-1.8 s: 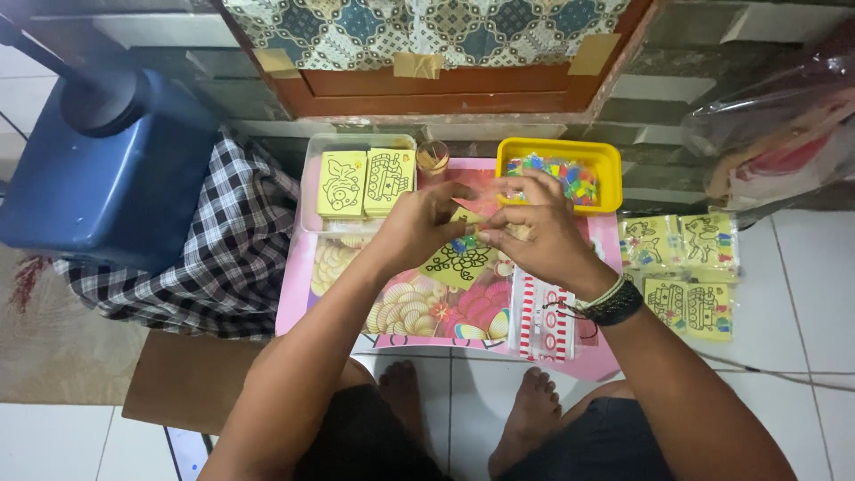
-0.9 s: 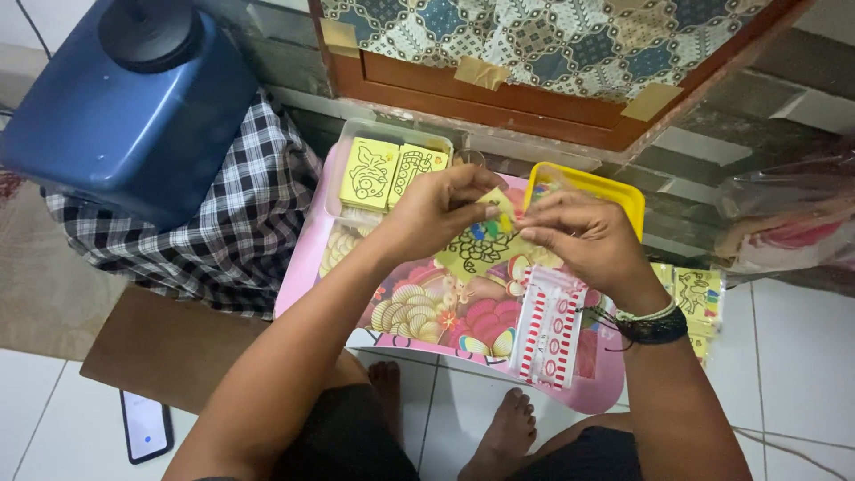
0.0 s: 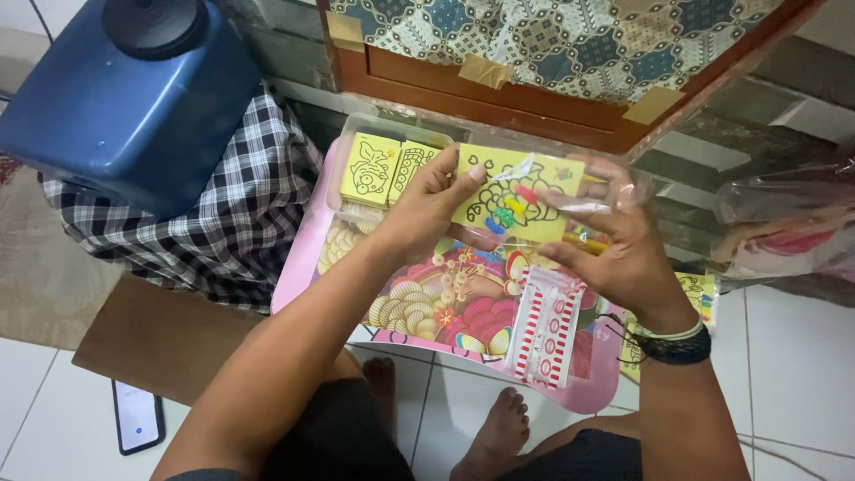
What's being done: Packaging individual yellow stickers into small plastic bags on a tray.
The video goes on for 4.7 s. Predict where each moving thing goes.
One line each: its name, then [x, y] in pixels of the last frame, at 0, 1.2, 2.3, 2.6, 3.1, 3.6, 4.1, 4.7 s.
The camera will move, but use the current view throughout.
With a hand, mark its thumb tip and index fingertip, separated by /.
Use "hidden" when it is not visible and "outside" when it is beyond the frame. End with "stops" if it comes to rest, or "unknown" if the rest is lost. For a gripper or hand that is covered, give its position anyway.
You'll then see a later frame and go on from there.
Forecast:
yellow grape sticker in clear bag: [516, 196] [519, 206] [508, 186] [511, 182] [509, 176] [509, 180] [512, 195] [498, 180]
left hand: [482, 170]/[487, 173] [492, 221]/[496, 160] [484, 202]/[483, 150] [487, 201]/[483, 151] [483, 180]/[481, 158] [481, 183]/[464, 127] [499, 240]/[494, 202] [465, 209]/[488, 145]
right hand: [544, 259]/[538, 202] [522, 270]/[532, 222] [517, 253]/[542, 201] [500, 258]/[526, 225] [555, 219]/[558, 221] [564, 204]/[557, 201] [546, 214]/[543, 214] [535, 218]/[530, 208]

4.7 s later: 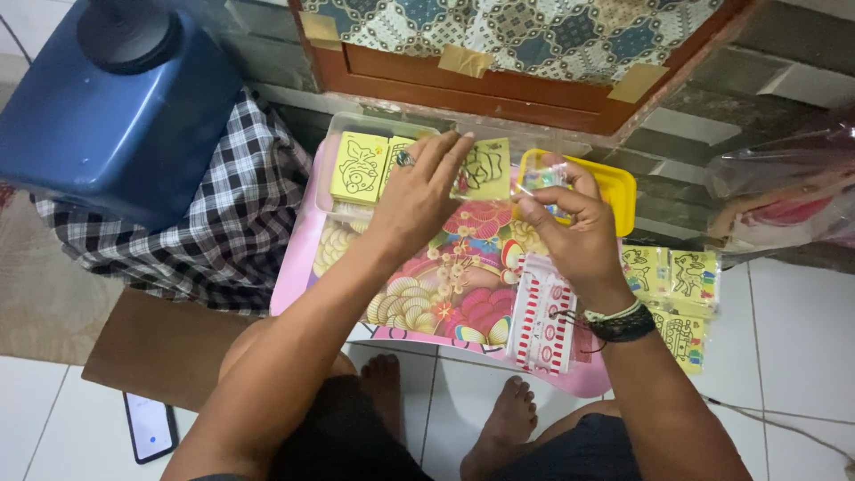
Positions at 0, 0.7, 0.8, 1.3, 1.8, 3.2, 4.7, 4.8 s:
yellow grape sticker in clear bag: [484, 170] [406, 120] [405, 119] [398, 117] [403, 120] [546, 157] [487, 122] [497, 127]
left hand: [454, 200]/[472, 135] [384, 163]/[381, 87] [384, 162]/[380, 87] [384, 161]/[374, 83] [389, 163]/[381, 88] [510, 195]/[543, 116] [460, 139]/[459, 145] [471, 144]/[469, 146]
right hand: [521, 205]/[517, 196] [452, 160]/[475, 146] [446, 165]/[464, 148] [465, 164]/[479, 147] [473, 149]/[479, 152] [585, 172]/[592, 160] [595, 156]/[611, 126] [555, 168]/[579, 138]

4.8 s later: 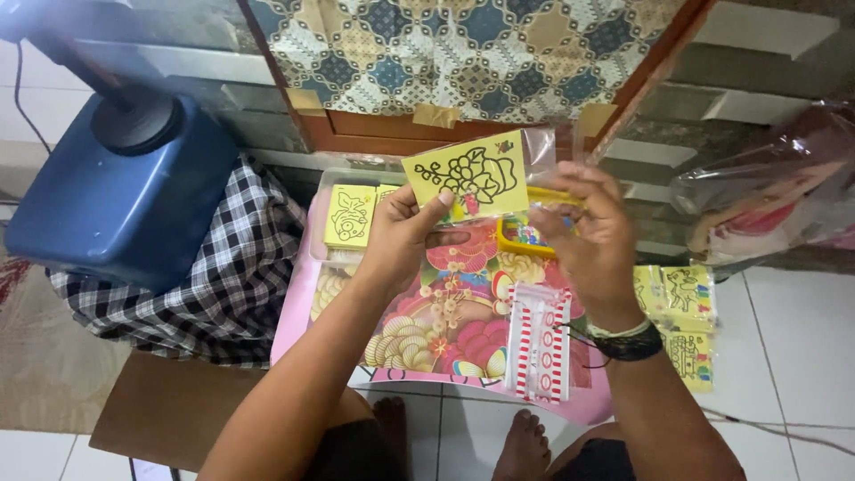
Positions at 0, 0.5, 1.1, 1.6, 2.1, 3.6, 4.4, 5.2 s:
yellow grape sticker in clear bag: [469, 178] [487, 187] [482, 265] [485, 265] [476, 257] [481, 266] [511, 244] [692, 370]
left hand: [448, 195]/[447, 196] [472, 207]/[463, 197] [484, 226]/[488, 220] [468, 231]/[476, 217] [469, 232]/[482, 209] [459, 245]/[459, 243] [468, 235]/[464, 221] [546, 266]/[548, 262]
right hand: [522, 210]/[539, 181] [529, 223]/[535, 197] [516, 241]/[511, 237] [520, 241]/[522, 219] [517, 237]/[532, 194] [515, 247]/[514, 236] [549, 234]/[556, 229] [720, 374]/[723, 369]

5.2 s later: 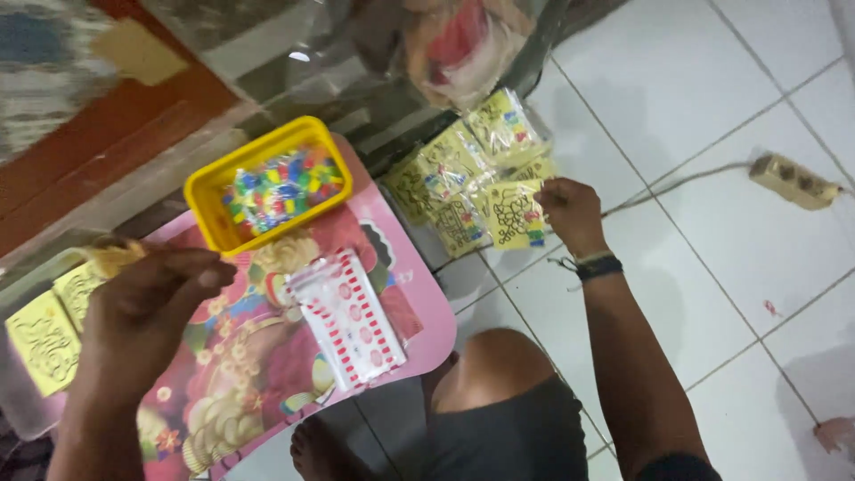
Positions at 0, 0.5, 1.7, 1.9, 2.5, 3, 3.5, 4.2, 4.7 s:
yellow grape sticker in clear bag: [517, 214] [482, 207] [493, 206] stops
small clear plastic bag: hidden hidden hidden hidden [362, 301] [333, 305] [308, 280] [135, 401] [98, 397]
left hand: [210, 284]/[214, 274] [210, 283]/[216, 274] [185, 302]/[192, 289] [161, 326]/[166, 308] [207, 364]/[208, 349] [305, 300]/[276, 254] [309, 286]/[310, 272] [92, 392]/[84, 380] [63, 408]/[53, 356]
right hand: [540, 201]/[542, 192] [497, 186]/[495, 180] [477, 165]/[479, 162] [413, 166]/[418, 159] [337, 276]/[327, 258] [318, 273]/[320, 273] [256, 235]/[254, 240] [170, 408]/[114, 301] [65, 380]/[81, 366]

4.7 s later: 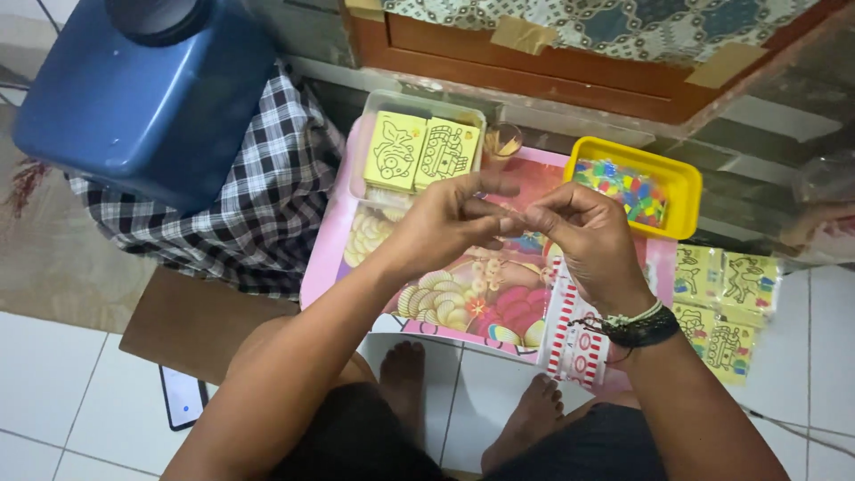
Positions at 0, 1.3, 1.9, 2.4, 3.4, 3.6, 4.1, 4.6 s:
small clear plastic bag: [518, 238] [525, 261] [523, 250] [544, 231] [516, 263] [508, 262] [381, 210] [351, 204]
left hand: [506, 226]/[513, 189] [505, 261]/[523, 251] [504, 239]/[507, 221] [527, 208]/[532, 210] [496, 265]/[521, 244] [487, 259]/[493, 249] [365, 208]/[373, 204] [339, 194]/[349, 187]
right hand: [519, 212]/[526, 211] [542, 243]/[538, 242] [548, 251]/[545, 234] [588, 209]/[530, 213] [529, 264]/[525, 263] [523, 264]/[524, 260] [465, 191]/[455, 183] [444, 182]/[448, 184]

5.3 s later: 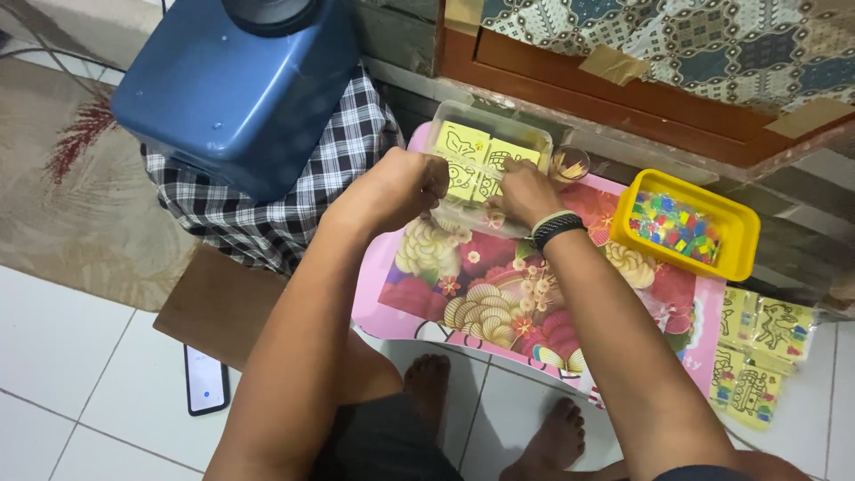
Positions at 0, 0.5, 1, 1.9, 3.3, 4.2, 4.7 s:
small clear plastic bag: [445, 216] [448, 219] [518, 249] [589, 287] [596, 300] stops
yellow tank sticker card: [508, 168] [502, 189] [726, 219] [681, 278] [637, 308] [626, 313] [622, 317]
left hand: [433, 204]/[441, 196] [441, 202]/[448, 193] [505, 231]/[514, 230] [588, 280]/[635, 216] [606, 277]/[625, 222] [620, 264]/[631, 207] [589, 286]/[624, 266]
right hand: [491, 205]/[506, 186] [547, 166]/[547, 173] [742, 257]/[815, 201] [702, 281]/[698, 279] [637, 299]/[640, 274] [612, 310]/[613, 273] [621, 293]/[619, 280]

